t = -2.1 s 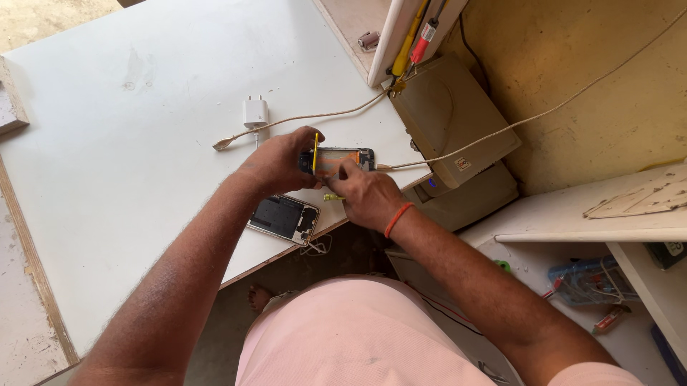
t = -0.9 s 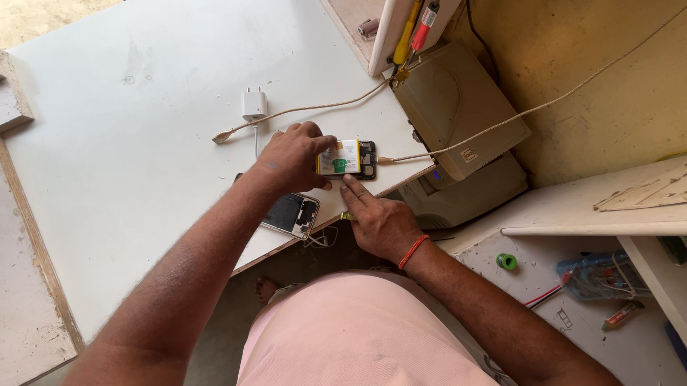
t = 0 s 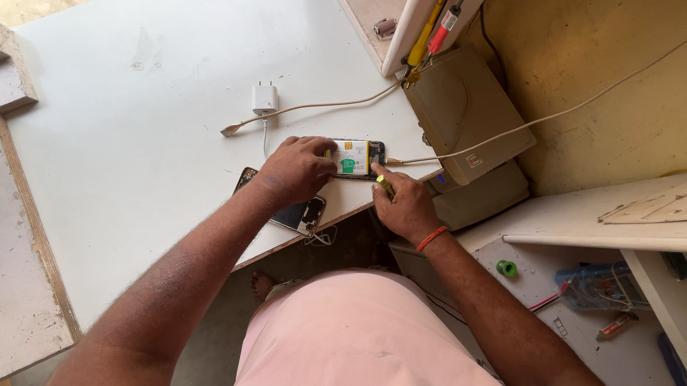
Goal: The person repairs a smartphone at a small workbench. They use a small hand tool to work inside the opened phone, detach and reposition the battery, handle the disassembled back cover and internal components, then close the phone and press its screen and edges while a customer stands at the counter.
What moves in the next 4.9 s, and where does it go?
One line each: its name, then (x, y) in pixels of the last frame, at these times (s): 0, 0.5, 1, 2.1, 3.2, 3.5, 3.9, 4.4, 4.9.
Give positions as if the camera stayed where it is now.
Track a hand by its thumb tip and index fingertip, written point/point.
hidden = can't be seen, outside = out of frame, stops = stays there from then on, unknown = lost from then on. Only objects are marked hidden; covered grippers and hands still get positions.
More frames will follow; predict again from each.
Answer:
white and yellow phone battery: (349, 157) (348, 157) (345, 157) (349, 155) (337, 158) stops
phone back cover: (288, 209) (288, 209) (288, 209) (288, 209) (288, 209) (288, 209) (280, 201) (309, 205) (324, 198)
small yellow-green screwdriver: (385, 186) (374, 168) (376, 146) (374, 151) (290, 143) (298, 123) stops
left hand: (330, 178)/(332, 177) (329, 181)/(338, 160) (333, 180)/(338, 153) (333, 173)/(351, 144) (203, 205)/(194, 196) (219, 218)/(220, 218) (236, 210)/(229, 210) (273, 194)/(279, 196) (296, 187)/(301, 194)
right hand: (374, 187)/(373, 166) (375, 175)/(362, 151) (373, 155)/(364, 146) (355, 169)/(362, 148) (293, 141)/(281, 139) (282, 169)/(284, 166) (284, 193)/(288, 192) (319, 202)/(319, 202) (334, 177)/(332, 179)

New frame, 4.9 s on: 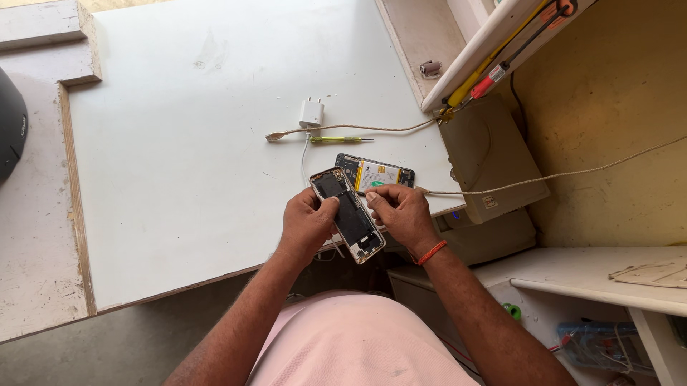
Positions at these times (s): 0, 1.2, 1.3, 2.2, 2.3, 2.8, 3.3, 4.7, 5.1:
left hand: (335, 199)/(337, 206) (334, 199)/(335, 206) (334, 200)/(335, 208) (339, 210)/(339, 218) (340, 211)/(340, 218) (339, 208)/(337, 216) (340, 206)/(338, 215) (343, 208)/(340, 218) (345, 210)/(342, 220)
right hand: (370, 195)/(366, 197) (359, 210)/(362, 205) (358, 210)/(361, 207) (366, 209)/(369, 211) (366, 208)/(366, 212) (367, 202)/(364, 207) (362, 205)/(363, 207) stops

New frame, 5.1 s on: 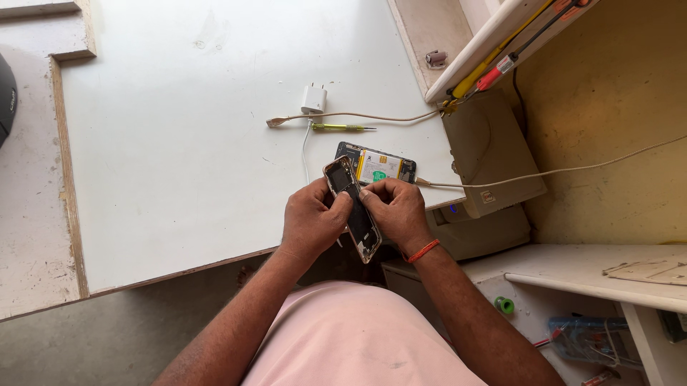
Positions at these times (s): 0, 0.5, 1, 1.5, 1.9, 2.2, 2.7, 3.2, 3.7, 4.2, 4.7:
phone back cover: (352, 209) (351, 207) (337, 189) (329, 172) (335, 164) (336, 165) (338, 166) (336, 168) (325, 172) (327, 172) (342, 176)
beige charging cable: (555, 172) (555, 172) (555, 172) (564, 160) (591, 173) (590, 182) (590, 162) (586, 143) (581, 149) stops
left hand: (345, 195)/(342, 205) (343, 193)/(341, 203) (340, 177)/(348, 184) (328, 170)/(350, 160) (336, 164)/(353, 155) (338, 167)/(356, 156) (340, 167)/(358, 155) (339, 170)/(355, 157) (330, 174)/(344, 160) (333, 176)/(337, 158) (339, 155)/(353, 161)
right hand: (363, 193)/(364, 195) (365, 194)/(365, 199) (359, 182)/(354, 190) (432, 176)/(433, 160) (418, 180)/(421, 171) (418, 182)/(421, 177) (425, 180)/(427, 178) (426, 156)/(424, 146) (378, 190)/(395, 151) (393, 169)/(392, 168) (384, 168)/(386, 156)

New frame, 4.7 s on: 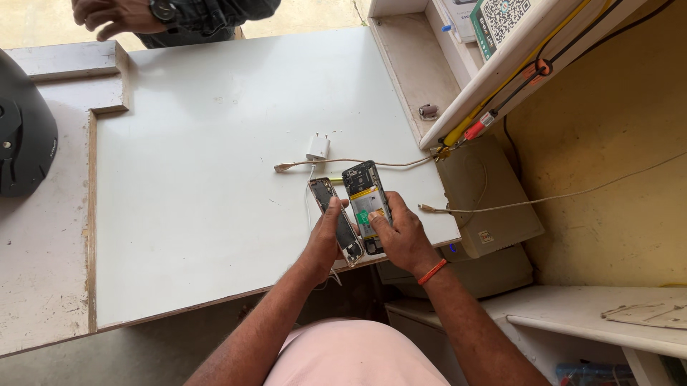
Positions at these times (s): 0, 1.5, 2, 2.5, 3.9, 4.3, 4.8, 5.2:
black smartphone body: (367, 206) (345, 215) (340, 220) (337, 217) (331, 203) (325, 204) (348, 204) (361, 212)
phone back cover: (336, 220) (334, 218) (336, 221) (332, 219) (328, 207) (338, 206) (351, 205) (360, 204)
left hand: (333, 201)/(348, 206) (321, 199)/(355, 221) (356, 218)/(352, 213) (348, 207)/(361, 221) (340, 202)/(342, 190) (325, 193)/(328, 182) (312, 184)/(319, 184) (336, 207)/(337, 200)
right hand: (374, 213)/(376, 202) (346, 221)/(346, 192) (344, 246)/(339, 201) (335, 251)/(336, 203) (364, 238)/(357, 219) (358, 247)/(363, 218) (386, 211)/(379, 210) (395, 205)/(393, 197)

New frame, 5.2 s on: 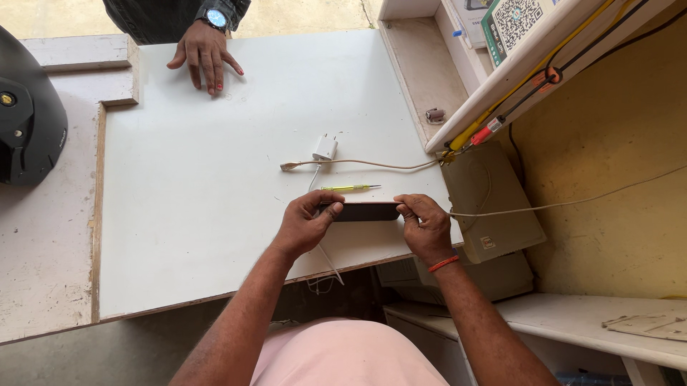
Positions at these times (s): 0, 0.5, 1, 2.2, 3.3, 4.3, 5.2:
black smartphone body: (365, 212) (361, 211) (354, 203) (341, 222) (357, 207) stops
phone back cover: (365, 204) (361, 198) (351, 209) (340, 222) (354, 206) (355, 209) (357, 212)
left hand: (341, 205)/(342, 199) (344, 215)/(340, 198) (325, 163)/(330, 173) (345, 181)/(335, 178) (325, 175)/(346, 177) (333, 188)/(341, 185) (341, 188)/(347, 189)
right hand: (399, 206)/(398, 198) (397, 200)/(395, 196) (391, 209)/(386, 215) (345, 251)/(346, 217) (361, 227)/(366, 227) (366, 234)/(372, 229) (370, 235)/(376, 229)

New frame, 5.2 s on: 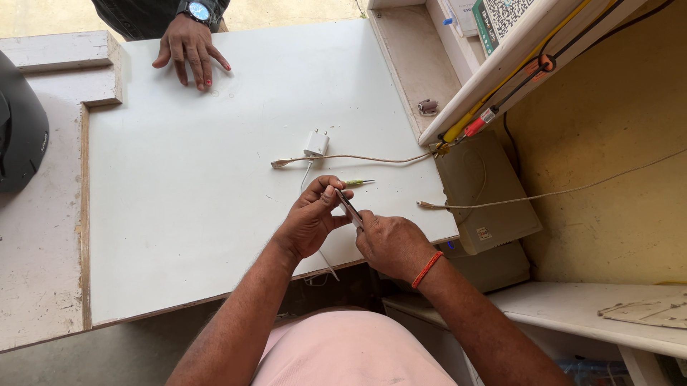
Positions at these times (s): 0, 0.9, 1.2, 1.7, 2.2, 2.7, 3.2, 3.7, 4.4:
black smartphone body: (350, 209) (353, 204) (354, 211) (363, 215) (373, 204) (376, 203) (368, 203) (374, 205) (371, 217)
phone back cover: (349, 210) (352, 205) (353, 213) (362, 217) (372, 207) (375, 207) (366, 208) (370, 210) (370, 221)
left hand: (332, 186)/(338, 187) (345, 199)/(345, 193) (339, 201)/(337, 196) (340, 201)/(338, 196) (339, 192)/(340, 186) (336, 190)/(339, 184) (322, 191)/(326, 189) (369, 216)/(370, 199) (368, 225)/(366, 216)
right hand: (363, 233)/(369, 227) (353, 215)/(359, 211) (364, 224)/(365, 214) (378, 231)/(381, 217) (399, 217)/(394, 208) (405, 220)/(403, 209) (404, 214)/(403, 206) (386, 207)/(390, 195) (377, 218)/(379, 211)

